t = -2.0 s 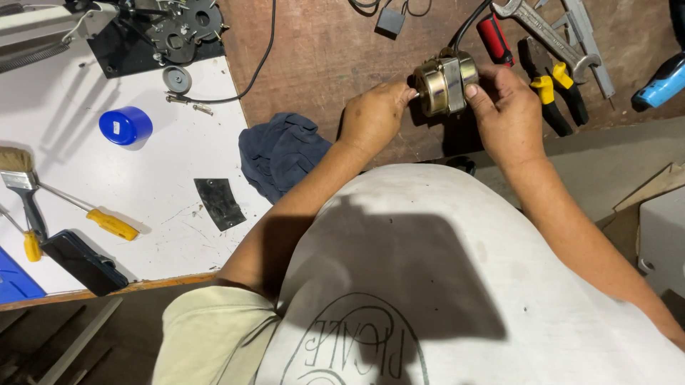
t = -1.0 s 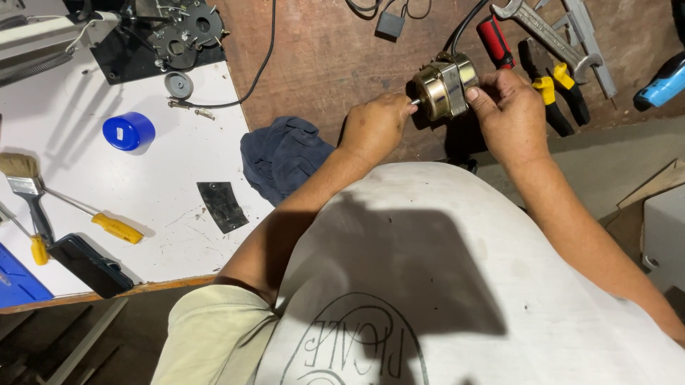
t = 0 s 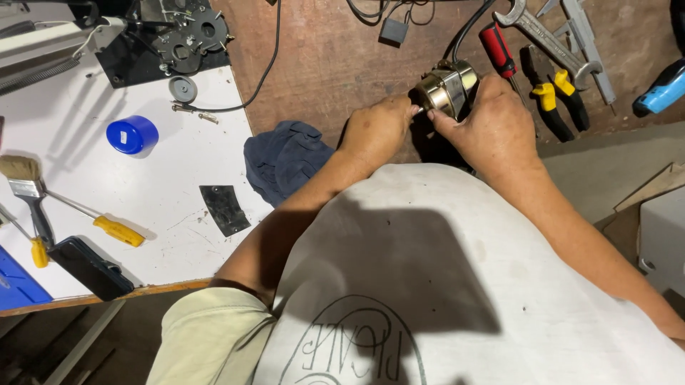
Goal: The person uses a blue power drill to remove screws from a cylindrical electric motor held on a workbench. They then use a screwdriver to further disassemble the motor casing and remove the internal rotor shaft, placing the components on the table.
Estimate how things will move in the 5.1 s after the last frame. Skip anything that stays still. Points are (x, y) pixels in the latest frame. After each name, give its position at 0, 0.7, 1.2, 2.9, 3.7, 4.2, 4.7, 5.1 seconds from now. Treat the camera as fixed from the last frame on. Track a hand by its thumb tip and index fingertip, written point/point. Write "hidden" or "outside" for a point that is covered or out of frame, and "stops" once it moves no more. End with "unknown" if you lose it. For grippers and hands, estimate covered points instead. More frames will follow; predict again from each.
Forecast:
brass-colored cylindrical electric motor: (446, 90) (451, 93) (460, 97) hidden hidden (440, 91) (439, 89) (443, 86)
red-handled screwdriver: (503, 61) (503, 61) (503, 61) (458, 171) (485, 148) (557, 101) (533, 89) (463, 117)
left hand: (415, 110)/(404, 114) (419, 107)/(405, 87) (459, 105)/(469, 100) unknown
right hand: (436, 118)/(481, 97) (482, 118)/(514, 91) (519, 115)/(536, 95) (448, 201)/(433, 197) (475, 182)/(463, 181) (523, 146)/(510, 133) (513, 135)/(495, 138) (486, 151)/(469, 154)

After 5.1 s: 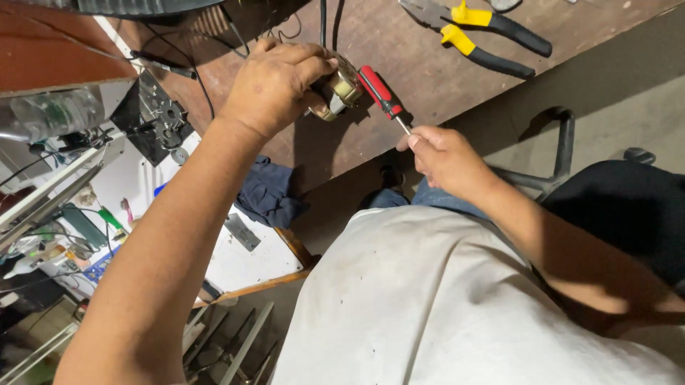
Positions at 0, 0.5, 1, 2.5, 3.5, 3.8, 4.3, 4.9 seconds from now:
red-handled screwdriver: (389, 104) (426, 73) (420, 61) (405, 64) (364, 35) stops
left hand: (320, 107)/(332, 64) (320, 109)/(331, 66) (319, 111)/(323, 75) (317, 113)/(322, 80) (316, 106)/(318, 101) (327, 105)/(328, 102) (329, 107)/(335, 105) (323, 107)/(330, 109)
right hand: (423, 132)/(408, 141) (423, 132)/(410, 140) (438, 109)/(419, 112) (426, 111)/(414, 101) (335, 98)/(367, 81) (332, 97)/(343, 85) (339, 90)/(358, 86) (343, 84)/(361, 84)

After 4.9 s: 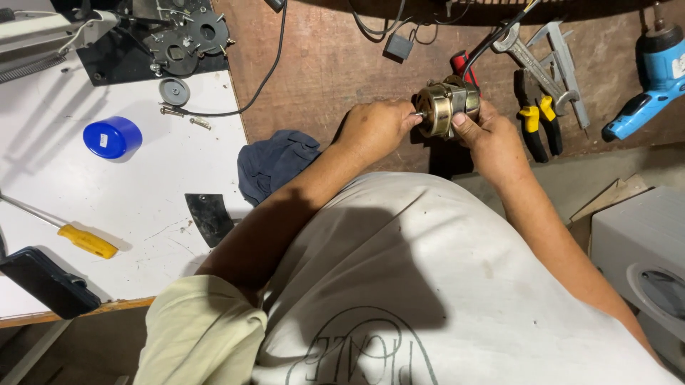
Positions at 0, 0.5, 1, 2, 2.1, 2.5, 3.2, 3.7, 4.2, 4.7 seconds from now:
brass-colored cylindrical electric motor: (448, 109) (447, 110) (449, 111) (460, 126) (460, 126) (460, 122) (458, 120) (457, 118) stops
left hand: (418, 117)/(409, 119) (420, 116)/(413, 121) (432, 120)/(418, 133) (440, 149)/(420, 161) (437, 148)/(419, 161) (425, 148)/(411, 155) (366, 139)/(366, 140) (362, 128)/(364, 134) (378, 126)/(376, 122) (424, 118)/(410, 130)
right hand: (448, 106)/(453, 112) (455, 108)/(457, 104) (463, 119)/(470, 94) (478, 133)/(483, 107) (479, 133)/(484, 107) (478, 130)/(485, 106) (478, 128)/(484, 105) (475, 126)/(483, 104) (471, 114)/(481, 101) (471, 117)/(484, 97)

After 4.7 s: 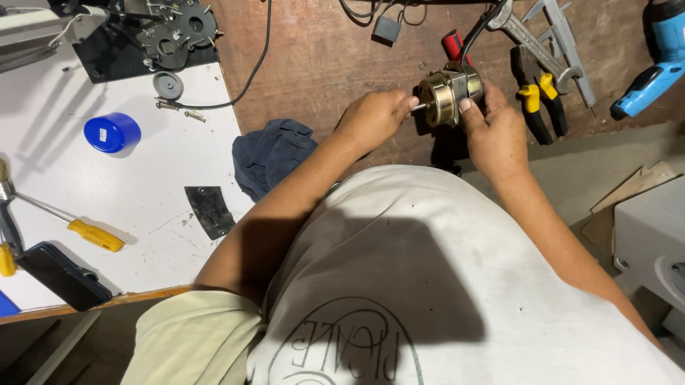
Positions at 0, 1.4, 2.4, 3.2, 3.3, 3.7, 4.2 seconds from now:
left hand: (416, 103)/(404, 117) (423, 111)/(413, 112) (419, 107)/(413, 127) (419, 111)/(407, 117) (414, 101)/(411, 125) (414, 102)/(410, 122) (400, 92)/(403, 115)

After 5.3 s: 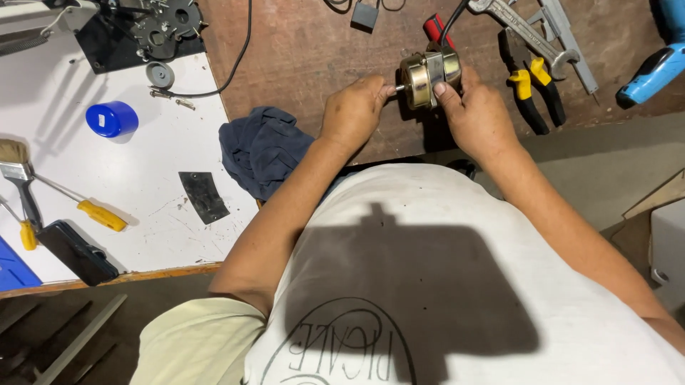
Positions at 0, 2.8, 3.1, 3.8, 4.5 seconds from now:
red-handled screwdriver: (437, 31) (434, 148) (483, 97) (480, 55) (480, 55)
right hand: (440, 86)/(449, 62) (443, 187)/(432, 189) (480, 149)/(478, 145) (443, 114)/(455, 83) (431, 97)/(435, 84)

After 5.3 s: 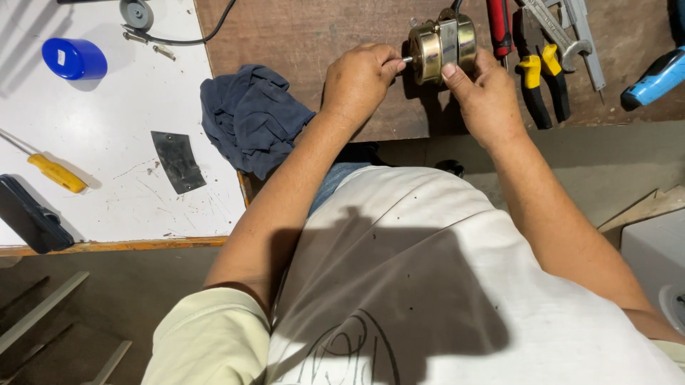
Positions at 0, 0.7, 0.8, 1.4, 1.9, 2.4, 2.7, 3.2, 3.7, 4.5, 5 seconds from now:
brass-colored cylindrical electric motor: (442, 49) (443, 50) (442, 50) (443, 48) (439, 62) (468, 63) (479, 69) (498, 55) (499, 54) (494, 53) (491, 52)
left hand: (402, 62)/(394, 72) (375, 64)/(372, 44) (366, 60)/(360, 40) (390, 49)/(371, 65) (407, 66)/(406, 83) (369, 50)/(363, 52) (324, 36)/(304, 8) stops
right hand: (444, 65)/(448, 58) (451, 69)/(471, 36) (452, 69)/(475, 36) (453, 54)/(453, 30) (457, 47)/(454, 34) (505, 24)/(465, 37) (508, 20)/(464, 40) (505, 16)/(460, 38) (503, 24)/(457, 46) stops

